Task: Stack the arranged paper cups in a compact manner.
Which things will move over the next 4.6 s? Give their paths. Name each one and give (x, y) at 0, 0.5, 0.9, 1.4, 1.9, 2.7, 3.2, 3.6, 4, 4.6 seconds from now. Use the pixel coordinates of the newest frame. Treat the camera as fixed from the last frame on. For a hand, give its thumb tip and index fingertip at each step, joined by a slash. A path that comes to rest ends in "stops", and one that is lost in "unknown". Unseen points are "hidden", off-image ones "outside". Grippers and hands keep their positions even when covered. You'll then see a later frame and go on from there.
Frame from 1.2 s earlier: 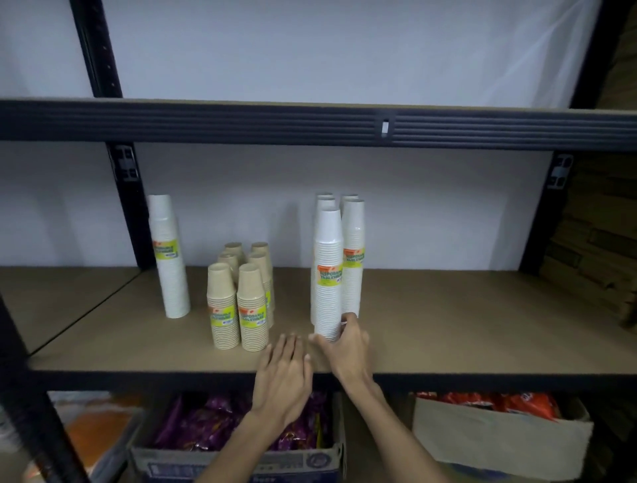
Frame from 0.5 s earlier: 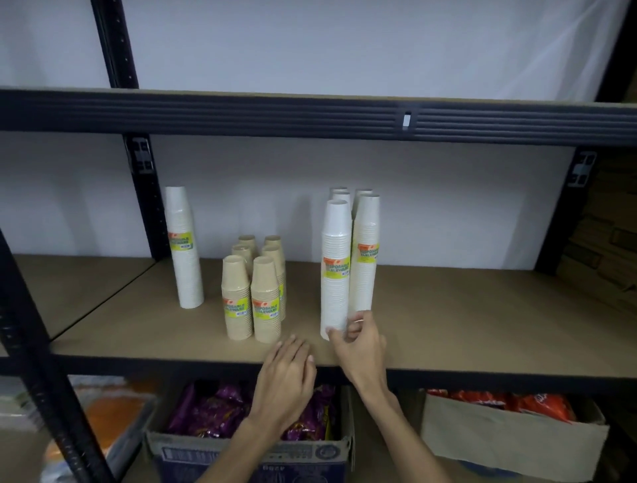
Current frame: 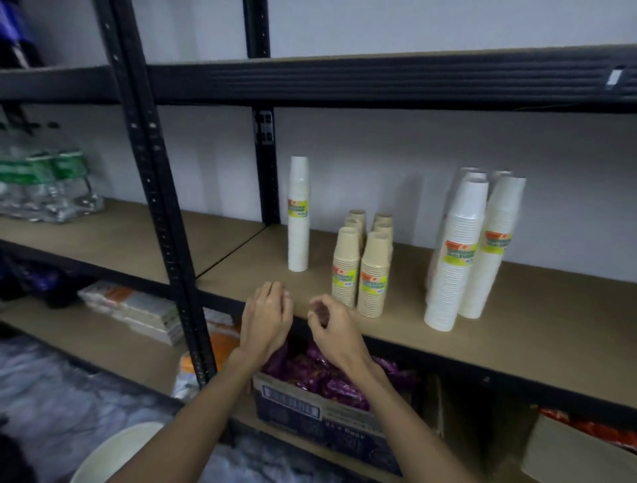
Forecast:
tall stack of white paper cups: (299, 214) (297, 213) (290, 223) (364, 262) (526, 275) (494, 263) stops
left hand: (284, 294)/(285, 297) (269, 286)/(262, 275) (267, 286)/(264, 275) (315, 325)/(317, 323) (450, 339)/(429, 298) (444, 321)/(422, 281) (461, 318)/(435, 257) (464, 312)/(441, 249) (477, 270)/(451, 203) (469, 273)/(449, 208)
right hand: (311, 314)/(308, 309) (282, 264)/(317, 246) (277, 269)/(293, 262) (343, 324)/(360, 298) (485, 335)/(504, 316) (461, 319)/(481, 303) (462, 325)/(508, 274) (463, 325)/(506, 265) (483, 279)/(531, 206) (485, 280)/(546, 225)

